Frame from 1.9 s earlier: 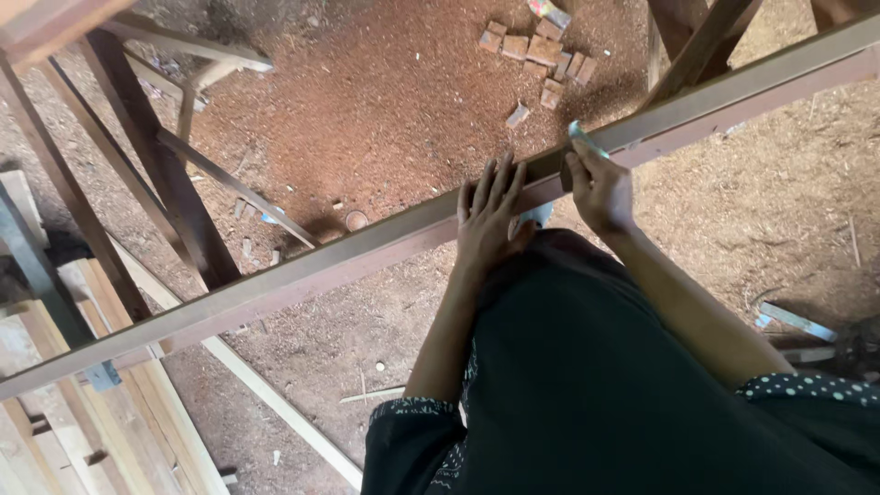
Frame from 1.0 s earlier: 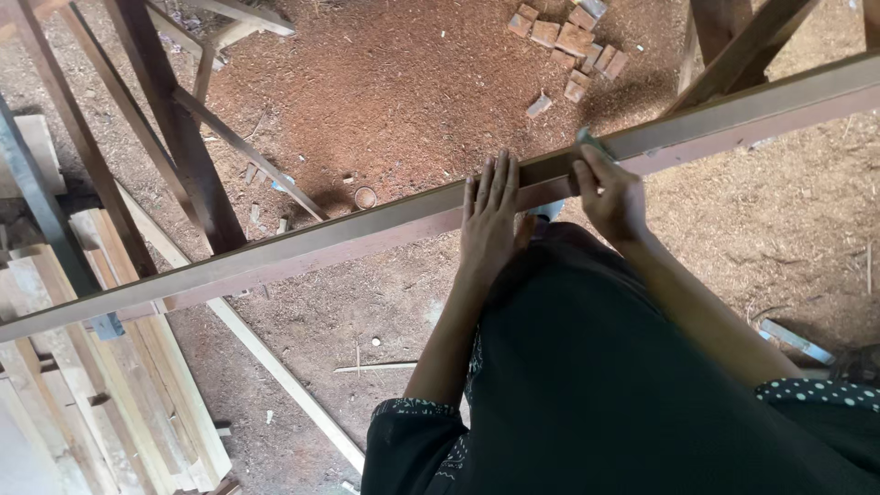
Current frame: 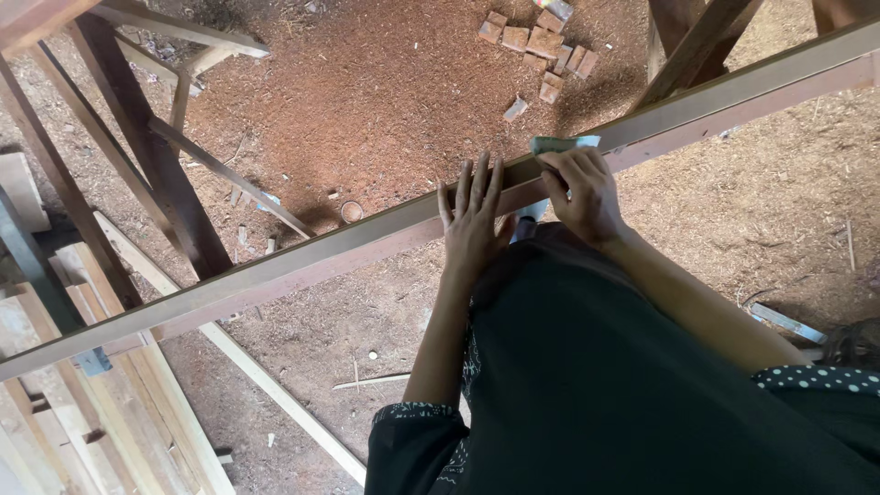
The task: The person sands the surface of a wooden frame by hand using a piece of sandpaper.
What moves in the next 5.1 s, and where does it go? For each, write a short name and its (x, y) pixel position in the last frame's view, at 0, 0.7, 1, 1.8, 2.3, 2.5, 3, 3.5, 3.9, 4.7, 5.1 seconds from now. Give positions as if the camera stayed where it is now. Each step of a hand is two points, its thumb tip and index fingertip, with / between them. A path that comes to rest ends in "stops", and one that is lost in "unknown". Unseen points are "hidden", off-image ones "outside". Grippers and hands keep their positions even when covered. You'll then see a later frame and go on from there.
green piece of sandpaper: (564, 144) (612, 106) (563, 145) (590, 130) (552, 144) (592, 123) (581, 140) (557, 150) (578, 146) (565, 157) (508, 169)
left hand: (517, 218)/(499, 161) (520, 216)/(503, 163) (520, 213)/(502, 161) (512, 214)/(499, 163) (514, 226)/(498, 162) (507, 221)/(486, 161) (511, 220)/(495, 166) (519, 214)/(496, 166) (528, 212)/(497, 170) (501, 233)/(463, 198) (473, 231)/(450, 193)
right hand: (545, 173)/(546, 159) (600, 126)/(596, 121) (570, 170)/(563, 168) (594, 160)/(589, 160) (555, 176)/(550, 173) (579, 153)/(575, 155) (558, 174)/(563, 161) (544, 192)/(536, 177) (572, 180)/(565, 162) (560, 189)/(550, 177) (509, 205)/(495, 194)

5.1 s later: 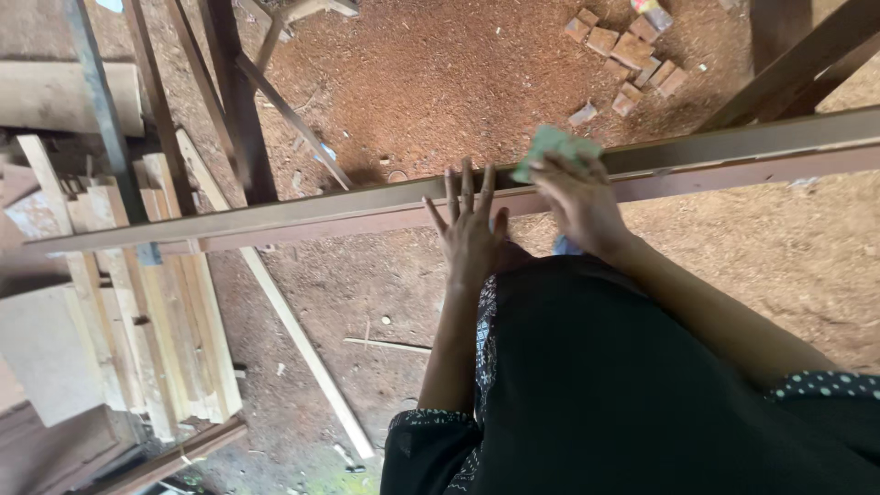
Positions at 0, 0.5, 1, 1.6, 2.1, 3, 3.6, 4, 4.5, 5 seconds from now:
green piece of sandpaper: (554, 151) (528, 127) (639, 121) (641, 119) (635, 132) (569, 130) (496, 105) (468, 121) (490, 116) (552, 95)
left hand: (505, 210)/(491, 165) (492, 187)/(487, 136) (536, 213)/(517, 142) (570, 179)/(550, 132) (561, 181)/(532, 139) (473, 201)/(434, 161) (440, 174)/(417, 121) (435, 179)/(415, 126) (433, 180)/(412, 129) (432, 181)/(408, 129)
right hand: (547, 187)/(536, 174) (519, 163)/(515, 148) (611, 147)/(604, 133) (619, 152)/(615, 143) (637, 166)/(627, 160) (555, 163)/(555, 150) (496, 136)/(486, 119) (470, 151)/(459, 131) (474, 149)/(468, 124) (518, 126)/(512, 102)

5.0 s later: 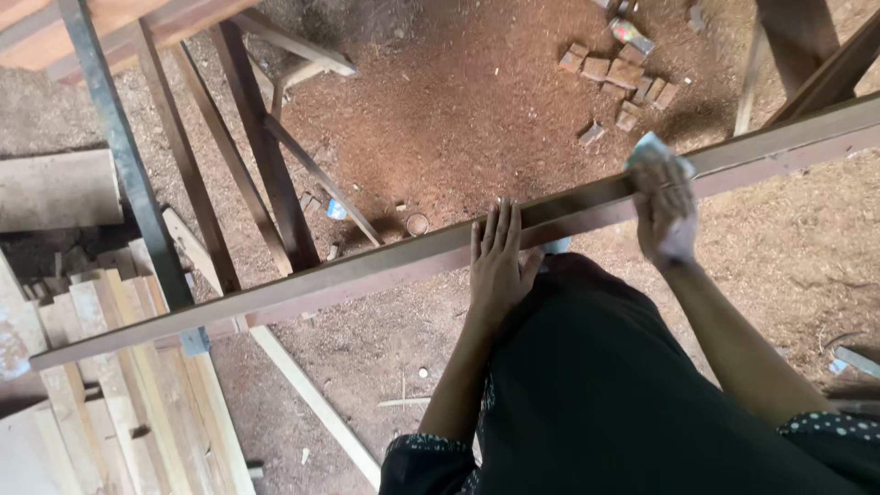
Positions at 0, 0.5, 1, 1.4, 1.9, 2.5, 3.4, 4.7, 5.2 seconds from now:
green piece of sandpaper: (657, 157) (678, 147) (613, 167) (607, 171) (645, 165) (579, 208) (675, 160) (627, 178) (558, 193)
left hand: (542, 250)/(512, 205) (543, 247)/(516, 204) (544, 244)/(517, 202) (546, 244)/(520, 201) (544, 247)/(523, 202) (542, 248)/(527, 203) (545, 249)/(525, 201) (516, 271)/(497, 221) (508, 262)/(482, 217)
right hand: (621, 188)/(614, 167) (643, 173)/(640, 159) (599, 194)/(594, 178) (585, 205)/(575, 185) (616, 188)/(615, 173) (588, 235)/(576, 210) (644, 199)/(650, 169) (607, 200)/(604, 188) (556, 210)/(548, 198)

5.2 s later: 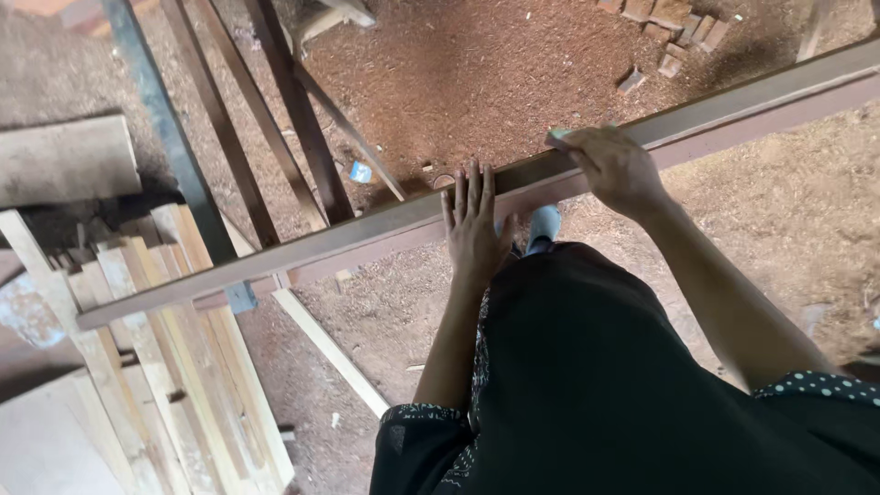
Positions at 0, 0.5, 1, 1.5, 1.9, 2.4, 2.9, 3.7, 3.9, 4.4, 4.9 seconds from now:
green piece of sandpaper: (567, 139) (594, 135) (584, 135) (557, 154) (599, 128) (628, 122) (632, 115) (458, 160) (533, 120) (559, 110) (561, 116)
left hand: (515, 217)/(486, 169) (523, 215)/(491, 166) (524, 219)/(496, 169) (526, 215)/(503, 170) (523, 218)/(503, 167) (527, 214)/(497, 169) (495, 224)/(464, 181) (460, 214)/(425, 168) (464, 212)/(435, 163) (446, 207)/(425, 157) (453, 207)/(432, 159)
right hand: (564, 158)/(556, 145) (577, 162)/(565, 146) (572, 170)/(559, 149) (564, 180)/(554, 155) (598, 169)/(594, 166) (620, 166)/(611, 141) (618, 152)/(603, 131) (466, 179)/(458, 164) (521, 150)/(514, 136) (528, 147)/(525, 120) (537, 150)/(537, 119)

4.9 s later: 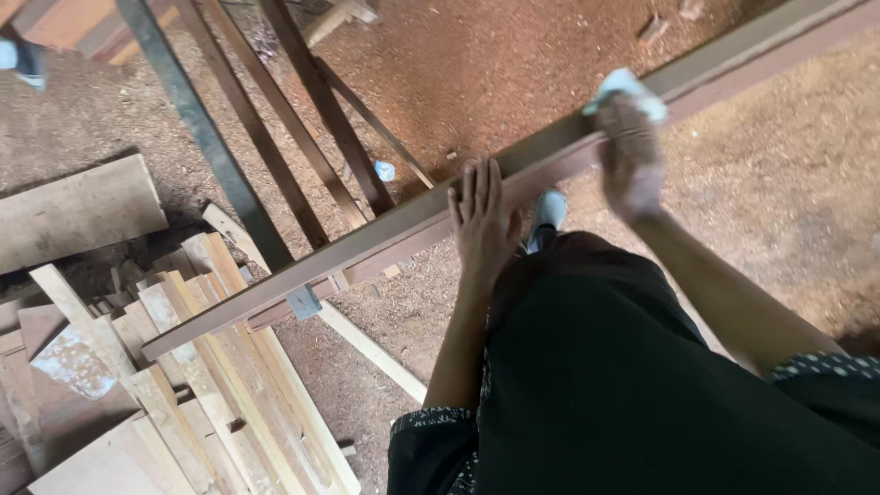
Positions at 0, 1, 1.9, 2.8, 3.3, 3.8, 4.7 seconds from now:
green piece of sandpaper: (624, 96) (550, 150) (553, 134) (456, 153) (487, 142) (535, 108) (500, 162)
left hand: (516, 207)/(491, 163) (524, 194)/(495, 157) (494, 211)/(447, 187) (453, 225)/(422, 182) (452, 222)/(414, 179) (482, 231)/(449, 171) (486, 228)/(460, 175)
right hand: (600, 135)/(599, 104) (557, 181)/(549, 151) (558, 167)/(547, 136) (468, 175)/(452, 160) (487, 167)/(478, 144) (521, 136)/(512, 125) (491, 199)/(495, 174)

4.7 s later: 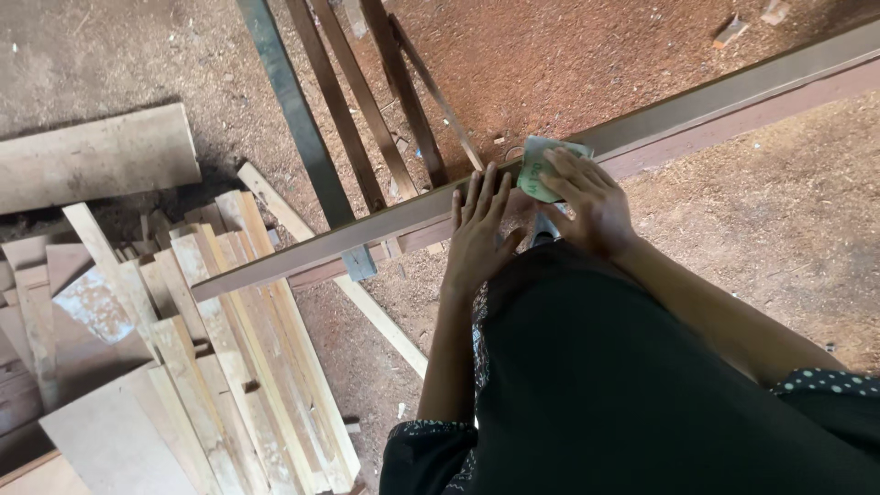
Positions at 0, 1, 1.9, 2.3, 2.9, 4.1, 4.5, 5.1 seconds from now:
green piece of sandpaper: (551, 166) (582, 142) (603, 138) (468, 188) (464, 179) (415, 165) (544, 119) (451, 158)
left hand: (527, 232)/(508, 175) (528, 231)/(506, 181) (446, 255)/(416, 214) (427, 263)/(407, 212) (402, 252)/(378, 210) (399, 240)/(358, 203) (392, 244)/(350, 211) (382, 238)/(348, 202)
right hand: (537, 203)/(544, 178) (563, 172)/(550, 158) (558, 161)/(558, 142) (468, 225)/(450, 202) (459, 215)/(444, 198) (416, 195)/(411, 180) (522, 134)/(518, 129) (451, 189)/(441, 168)

